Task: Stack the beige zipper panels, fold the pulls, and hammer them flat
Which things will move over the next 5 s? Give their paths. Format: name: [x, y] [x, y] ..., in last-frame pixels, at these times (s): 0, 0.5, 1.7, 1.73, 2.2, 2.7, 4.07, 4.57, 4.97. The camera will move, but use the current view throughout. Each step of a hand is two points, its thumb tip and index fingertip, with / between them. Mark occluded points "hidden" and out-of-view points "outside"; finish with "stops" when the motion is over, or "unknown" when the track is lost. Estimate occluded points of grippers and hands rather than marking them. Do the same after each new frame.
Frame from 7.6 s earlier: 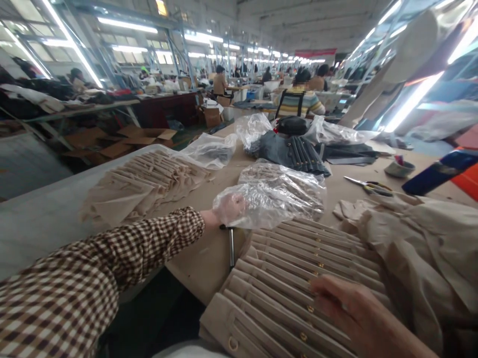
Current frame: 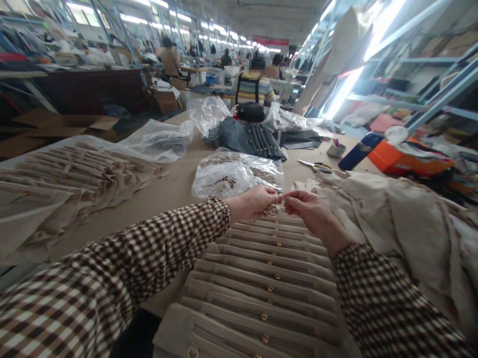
bunch of beige and gold zipper pulls: [270, 209] [265, 210] [262, 213] [262, 213] [260, 210] [267, 211] hidden hidden [268, 210]
left hand: [285, 199]/[282, 205] [279, 206]/[275, 210] [277, 209]/[272, 208] [277, 209]/[272, 208] [271, 207]/[264, 209] [278, 199]/[279, 208] unknown
right hand: [282, 199]/[283, 199] [278, 208]/[278, 206] [281, 217]/[277, 218] [281, 217]/[277, 218] [278, 210]/[276, 212] [281, 203]/[280, 202] [283, 221]/[279, 226] [281, 217]/[280, 220] [271, 219]/[276, 214]

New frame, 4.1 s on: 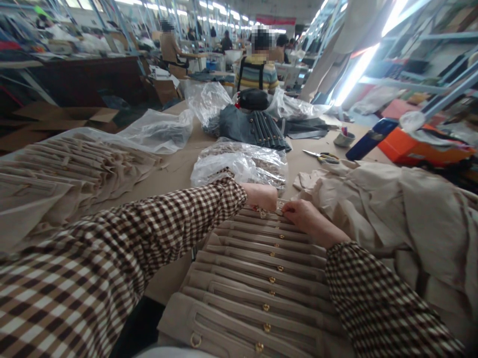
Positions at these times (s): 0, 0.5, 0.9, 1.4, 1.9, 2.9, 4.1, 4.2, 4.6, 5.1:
bunch of beige and gold zipper pulls: hidden hidden [271, 202] [269, 202] [265, 212] [261, 218] hidden hidden hidden hidden
right hand: [287, 213]/[282, 218] [285, 209]/[283, 212] [274, 211]/[279, 206] [293, 197]/[296, 196] [283, 212]/[285, 214] [285, 220]/[281, 222] [284, 222]/[284, 225] [284, 224]/[281, 228] stops

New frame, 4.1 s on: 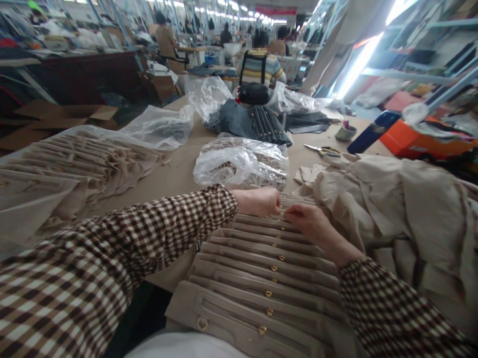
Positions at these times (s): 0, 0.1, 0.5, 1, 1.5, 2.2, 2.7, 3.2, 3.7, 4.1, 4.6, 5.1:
bunch of beige and gold zipper pulls: hidden hidden hidden hidden [265, 212] [268, 222] [269, 220] [270, 218] [271, 215] [258, 222] hidden hidden
left hand: [277, 213]/[273, 215] [275, 215]/[272, 217] [271, 214]/[269, 218] [269, 209]/[264, 212] [284, 200]/[281, 210] [285, 222]/[279, 225] [278, 223]/[272, 226] unknown
right hand: [285, 215]/[285, 218] [285, 217]/[282, 220] [285, 218]/[282, 222] [283, 216]/[281, 219] [273, 210]/[277, 210] [287, 225]/[288, 226] [291, 227]/[286, 230] [290, 225]/[286, 228] [270, 215]/[277, 212] [283, 227]/[284, 226] [284, 234]/[279, 238] [285, 234]/[280, 240]

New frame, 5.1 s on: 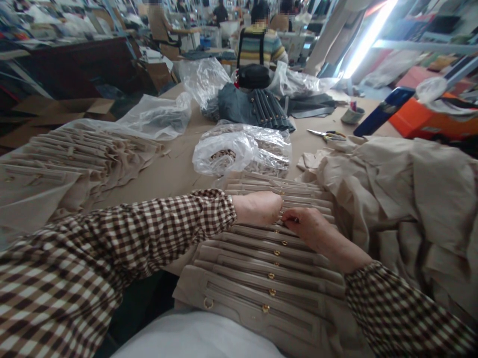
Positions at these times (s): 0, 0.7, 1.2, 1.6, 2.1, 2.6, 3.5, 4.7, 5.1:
bunch of beige and gold zipper pulls: hidden [264, 213] [255, 223] hidden hidden hidden [257, 234] hidden hidden
left hand: [274, 218]/[270, 222] [273, 203]/[272, 210] [277, 219]/[266, 221] [275, 227]/[268, 228] [274, 227]/[267, 227] [267, 224]/[262, 225] [290, 226]/[278, 231] [275, 238]/[270, 244] [271, 235]/[263, 240]
right hand: [287, 221]/[282, 226] [266, 214]/[269, 216] [278, 222]/[281, 221] [284, 228]/[278, 232] [285, 230]/[284, 236] [284, 226]/[281, 228] [289, 228]/[293, 226] [293, 241]/[286, 244] [292, 238]/[289, 243]

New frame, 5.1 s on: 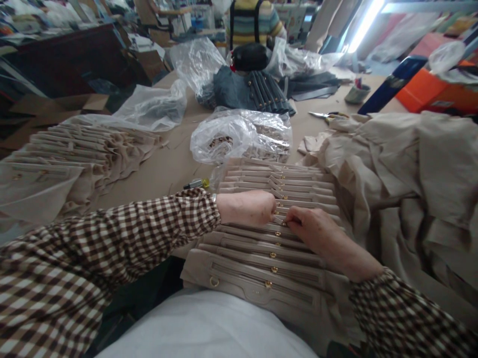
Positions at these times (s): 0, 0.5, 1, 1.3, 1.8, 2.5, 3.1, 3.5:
bunch of beige and gold zipper pulls: hidden [253, 214] [257, 213] [253, 226] hidden hidden hidden [249, 223]
beige zipper pull with gold clasp: hidden [278, 211] [291, 191] [285, 209] [278, 226] [279, 227] [276, 224] hidden
left hand: [272, 217]/[264, 222] [298, 188]/[276, 200] [297, 186]/[282, 198] [297, 216]/[274, 221] [274, 227]/[269, 234] [274, 227]/[267, 232] [267, 223]/[261, 227] [292, 204]/[274, 210]
right hand: [293, 220]/[290, 225] [273, 213]/[267, 206] [296, 189]/[297, 193] [289, 215]/[280, 199] [284, 232]/[276, 226] [286, 231]/[280, 236] [286, 231]/[282, 235] [274, 223]/[268, 219]

